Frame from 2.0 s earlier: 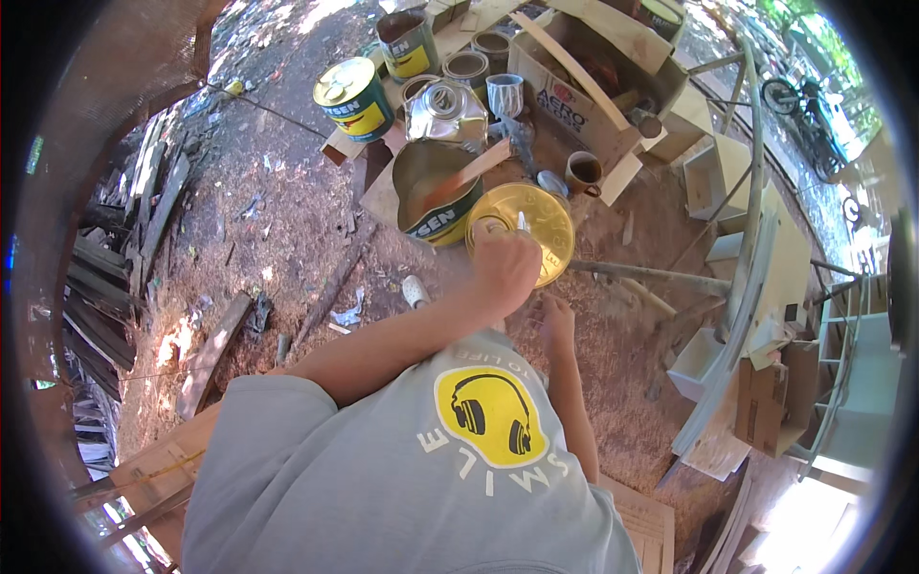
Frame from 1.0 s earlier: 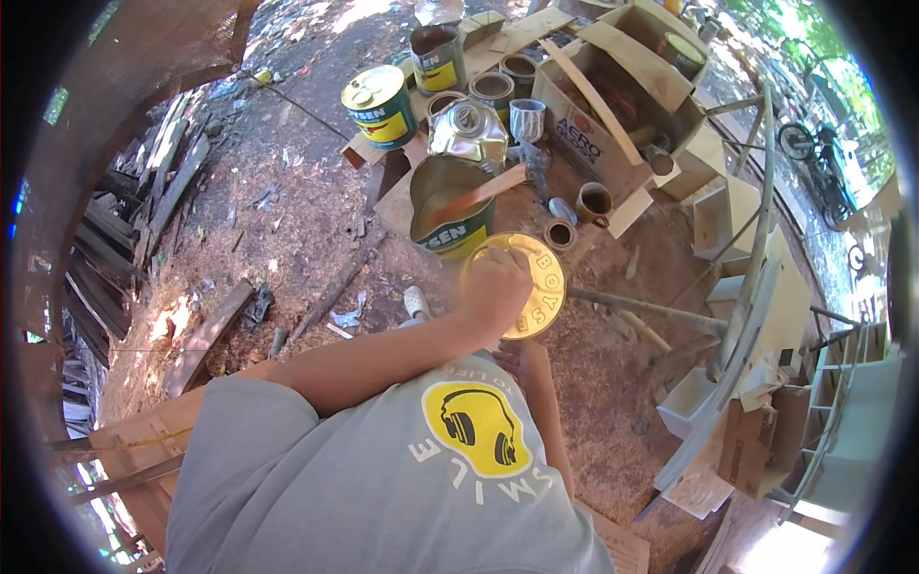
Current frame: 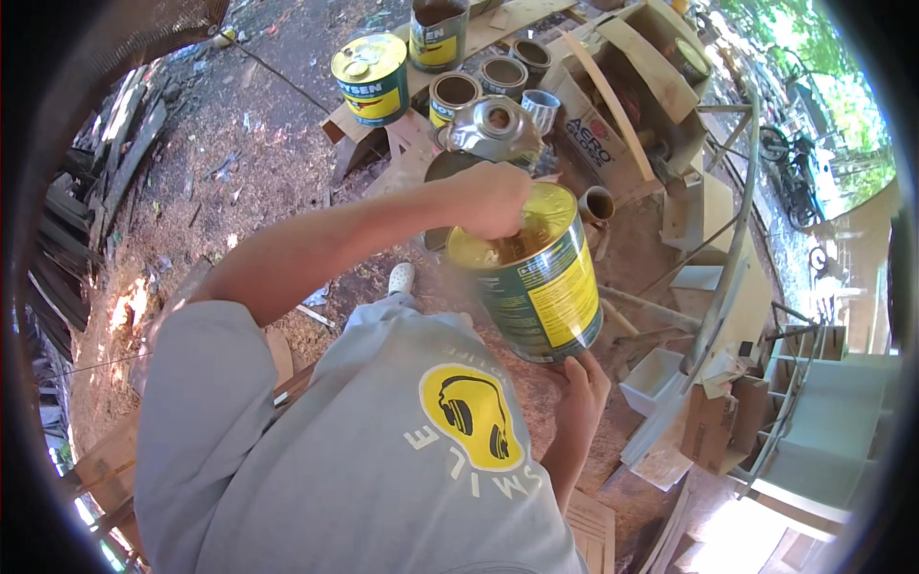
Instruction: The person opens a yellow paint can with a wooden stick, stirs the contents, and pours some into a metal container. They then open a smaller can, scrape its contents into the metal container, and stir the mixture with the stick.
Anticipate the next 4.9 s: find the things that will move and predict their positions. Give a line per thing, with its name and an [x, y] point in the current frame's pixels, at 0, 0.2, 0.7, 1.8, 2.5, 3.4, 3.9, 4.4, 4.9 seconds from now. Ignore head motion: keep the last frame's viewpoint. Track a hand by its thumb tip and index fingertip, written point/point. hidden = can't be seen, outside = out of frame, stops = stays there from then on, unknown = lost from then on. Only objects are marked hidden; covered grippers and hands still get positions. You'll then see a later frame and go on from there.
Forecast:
large green and yellow paint can with gold top: [531, 273] [529, 264] [521, 248] [537, 261] [557, 273] [560, 239] stops
left hand: [505, 218]/[497, 208] [502, 206]/[493, 200] [494, 197]/[490, 195] [506, 221]/[499, 218] [551, 286]/[560, 271] [553, 227]/[534, 221] [393, 69]/[385, 73] [419, 70]/[421, 69] [555, 181]/[563, 176]
right hand: [569, 360]/[563, 343] [579, 364]/[579, 348] [582, 363]/[591, 342] [592, 348]/[584, 345] [520, 311]/[538, 301] [544, 295]/[549, 294] [516, 340]/[509, 344] [467, 349]/[463, 352] [448, 385]/[443, 388]

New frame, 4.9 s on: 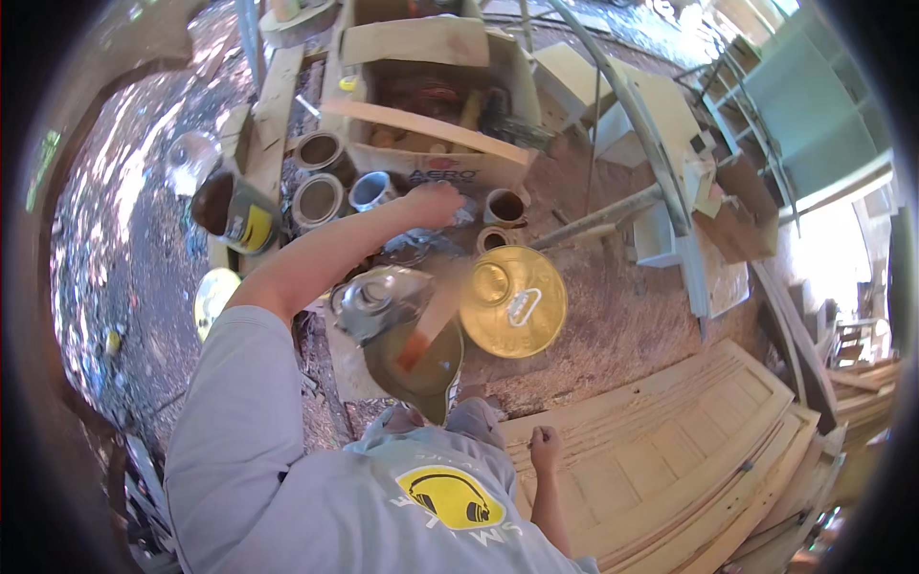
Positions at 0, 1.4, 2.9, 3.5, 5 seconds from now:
round silver spray gun cup lid: hidden [519, 242] [531, 313] stops
left hand: [452, 222]/[454, 210] [505, 272]/[534, 228] [211, 314]/[210, 304] [280, 392]/[288, 401] [219, 310]/[216, 299]
right hand: [536, 428]/[534, 432] [529, 396]/[527, 399] [515, 427]/[517, 435] [298, 415]/[300, 404] [434, 413]/[424, 406]

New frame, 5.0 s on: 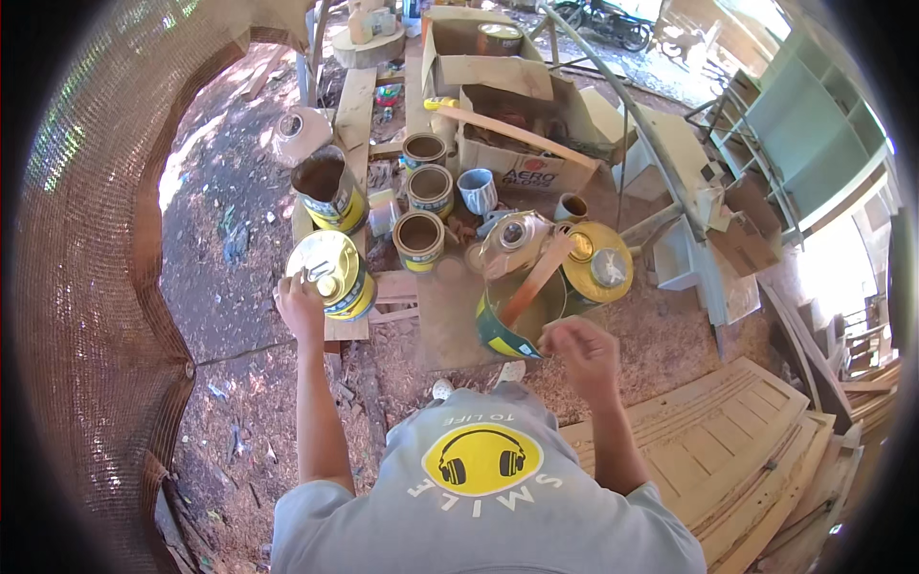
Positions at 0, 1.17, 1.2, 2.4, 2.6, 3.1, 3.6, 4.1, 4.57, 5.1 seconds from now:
small red tin can: [452, 271] [452, 271] [452, 271] [452, 271] [452, 271] [452, 271] [489, 243] [536, 208] [740, 234] [707, 271]
left hand: [302, 281]/[300, 271] [388, 374]/[391, 380] [397, 379]/[401, 382] [690, 274]/[692, 292] [671, 275]/[673, 284] [595, 330]/[590, 332] [567, 354]/[565, 357] [572, 333]/[570, 336] [620, 281]/[615, 285] [685, 288]/[683, 260]
right hand: [555, 336]/[546, 331] [665, 228]/[659, 226] [666, 235]/[663, 234] [695, 388]/[688, 386] [706, 355]/[706, 348] [541, 222]/[530, 213] [478, 277]/[453, 268] [559, 220]/[541, 166] [762, 256]/[750, 200] [716, 277]/[725, 259]

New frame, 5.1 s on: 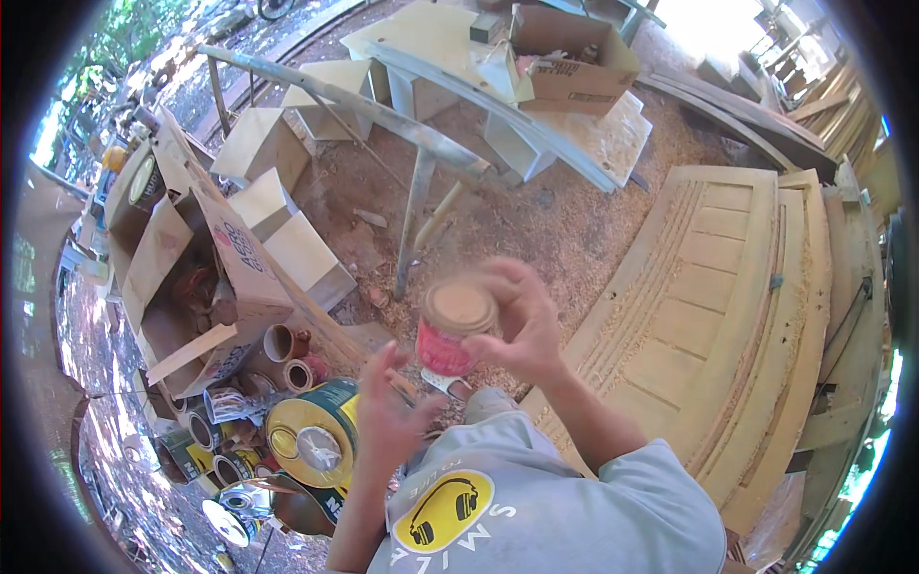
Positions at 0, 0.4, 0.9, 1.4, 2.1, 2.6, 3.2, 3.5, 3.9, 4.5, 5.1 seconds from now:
small red tin can: [455, 327] [448, 375] [407, 402] [409, 409] [380, 379] [396, 361] [394, 341] [383, 355] [396, 447] [384, 408] [378, 479]
left hand: [431, 387]/[399, 355] [465, 397]/[431, 341] [432, 411]/[390, 369] [438, 420]/[402, 383] [412, 379]/[371, 356] [408, 356]/[395, 351] [418, 343]/[387, 327] [415, 365]/[370, 332] [442, 434]/[351, 400] [425, 416]/[367, 369] [415, 479]/[352, 466]
right hand: [461, 355]/[479, 276] [475, 380]/[445, 339] [446, 394]/[405, 363] [438, 393]/[400, 365] [403, 386]/[381, 348] [406, 353]/[392, 325] [462, 258]/[456, 225] [524, 210]/[512, 167] [515, 271]/[498, 208] [420, 423]/[369, 376] [331, 392]/[321, 386]

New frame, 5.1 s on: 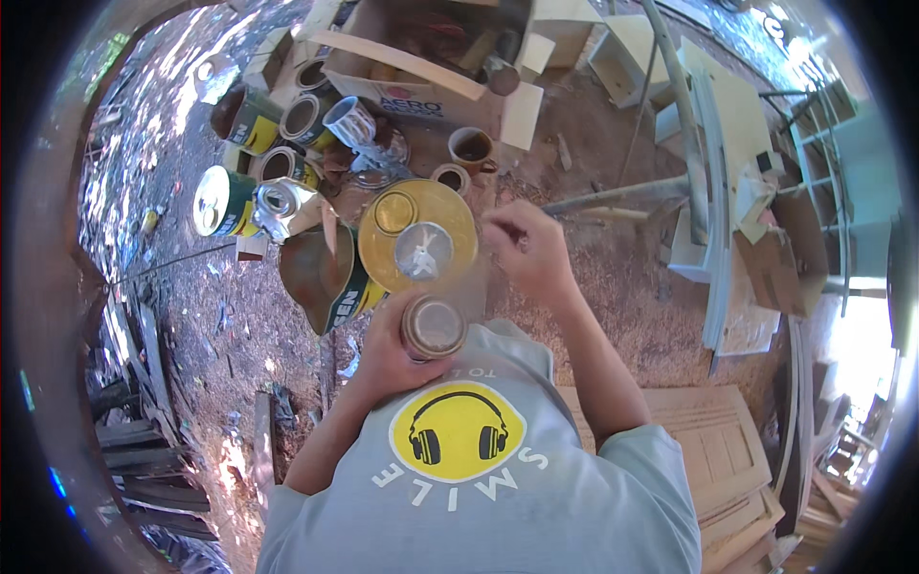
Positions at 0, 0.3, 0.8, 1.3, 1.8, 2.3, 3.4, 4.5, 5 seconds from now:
small red tin can: [432, 329] [405, 330] [429, 318] [451, 307] [464, 303] stops
long dark flat bar tool: hidden hidden [528, 66] [544, 353] [492, 404] [497, 400] [497, 396] [501, 389] [508, 392]
left hand: [448, 359]/[423, 294] [425, 345]/[394, 305] [449, 329]/[414, 283] [459, 329]/[441, 278] [461, 322]/[462, 276] stops
right hand: [492, 230]/[490, 216] [440, 121]/[441, 109] [545, 69]/[545, 83] [551, 325]/[553, 314] [485, 365]/[491, 346] [487, 359]/[488, 341] [483, 358]/[483, 341] [471, 373]/[485, 342] [480, 374]/[489, 344]

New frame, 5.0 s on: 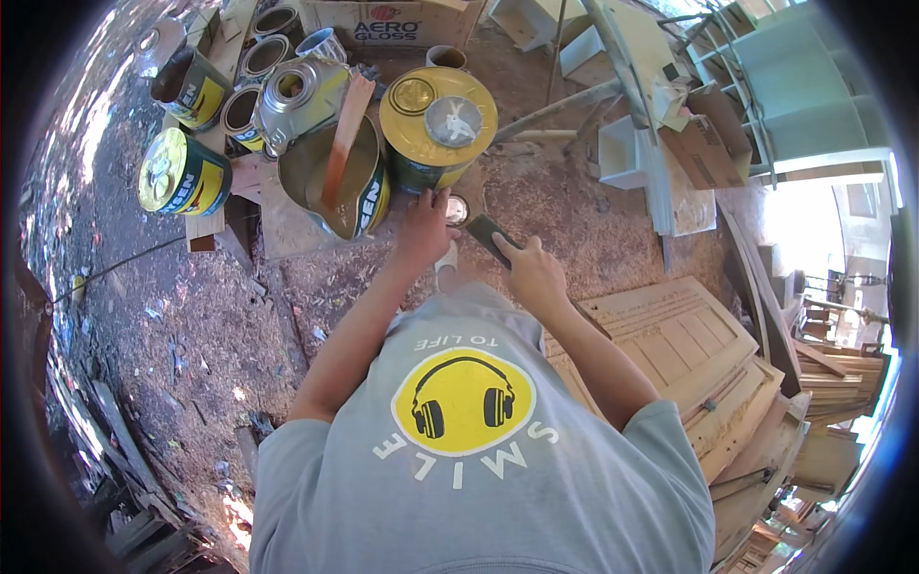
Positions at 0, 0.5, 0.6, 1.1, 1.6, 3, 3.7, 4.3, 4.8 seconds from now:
small red tin can: [454, 211] [454, 211] [453, 211] [449, 210] [442, 212] [435, 218] [441, 211] [450, 208] [450, 208]
long dark flat bar tool: [534, 276] [542, 272] [539, 272] [522, 272] [512, 114] [514, 11] outside outside outside
left hand: [454, 235]/[444, 188] [457, 236]/[445, 190] [457, 236]/[445, 190] [449, 231]/[438, 188] [440, 230]/[434, 215] [442, 238]/[429, 217] [450, 228]/[437, 211] [443, 212]/[434, 207] [442, 215]/[436, 214]
right hand: [502, 266]/[499, 237] [508, 261]/[493, 228] [507, 261]/[493, 227] [496, 265]/[494, 226] [500, 113]/[494, 76] [509, 31]/[503, 10] outside [509, 137]/[516, 126] [486, 200]/[490, 188]

